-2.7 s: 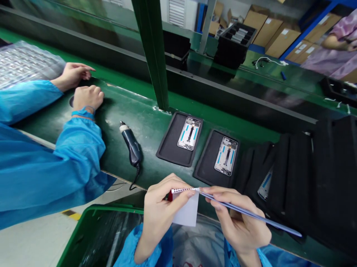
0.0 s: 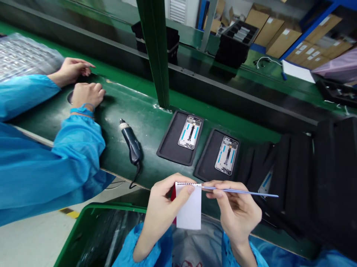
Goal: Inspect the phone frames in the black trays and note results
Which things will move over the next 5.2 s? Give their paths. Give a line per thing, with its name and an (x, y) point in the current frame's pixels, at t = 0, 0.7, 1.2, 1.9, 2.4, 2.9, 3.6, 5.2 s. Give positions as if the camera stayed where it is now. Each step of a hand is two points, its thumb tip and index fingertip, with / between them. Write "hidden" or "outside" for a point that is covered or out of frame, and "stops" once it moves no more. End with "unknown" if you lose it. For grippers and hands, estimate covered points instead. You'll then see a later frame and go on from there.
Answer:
white and red sticker sheet: (188, 206) (181, 191) (184, 168) (183, 161) (182, 161) (178, 160) (166, 169) hidden
blue tweezers: (240, 191) (225, 158) (210, 141) (204, 140) (205, 140) (208, 143) (215, 171) hidden
left hand: (191, 183)/(195, 187) (186, 171)/(189, 176) (185, 155)/(189, 158) (183, 152)/(187, 154) (183, 151)/(186, 154) (176, 149)/(180, 150) (168, 149)/(164, 151) unknown
right hand: (215, 185)/(215, 185) (213, 154)/(212, 156) (198, 139)/(199, 143) (192, 140)/(193, 143) (191, 140)/(192, 143) (197, 142)/(197, 143) (208, 169)/(202, 164) unknown

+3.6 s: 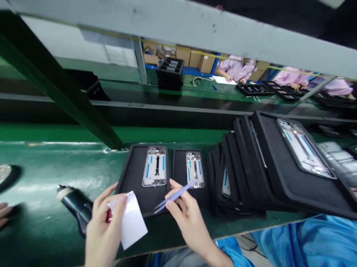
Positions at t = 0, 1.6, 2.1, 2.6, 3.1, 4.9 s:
white and red sticker sheet: (129, 219) hidden hidden (282, 174) (322, 195) (311, 184)
blue tweezers: (176, 195) hidden outside outside outside outside
black tray with phone frame: (144, 178) hidden outside (252, 149) (270, 157) (257, 162)

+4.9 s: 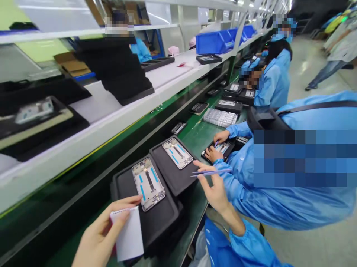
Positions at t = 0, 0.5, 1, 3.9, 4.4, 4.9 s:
white and red sticker sheet: (128, 233) (173, 172) (170, 177) (348, 161) (318, 163) (299, 164)
blue tweezers: (212, 172) (215, 189) (181, 202) outside (294, 136) (283, 151)
left hand: (128, 206)/(132, 208) (182, 151)/(177, 161) (174, 160)/(175, 164) (334, 149)/(330, 153) unknown
right hand: (197, 172)/(196, 171) (202, 183)/(194, 185) (163, 196)/(162, 193) outside (292, 137)/(293, 141) (282, 153)/(284, 155)

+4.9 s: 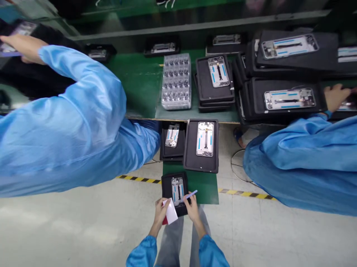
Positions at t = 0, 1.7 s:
white and red sticker sheet: (170, 212) (185, 209)
blue tweezers: (189, 196) (206, 198)
stack of black trays with phone frames: (175, 194) (190, 203)
left hand: (168, 194)/(166, 194) (178, 193)/(179, 199)
right hand: (183, 194)/(184, 197) (202, 197)/(200, 198)

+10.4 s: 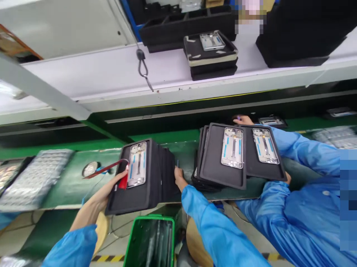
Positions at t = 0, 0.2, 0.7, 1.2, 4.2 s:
blue tweezers: hidden hidden hidden (183, 181) (223, 262)
stack of black trays with phone frames: hidden hidden hidden (156, 171) (157, 192)
stack of black trays with phone frames: hidden hidden hidden (139, 164) (138, 187)

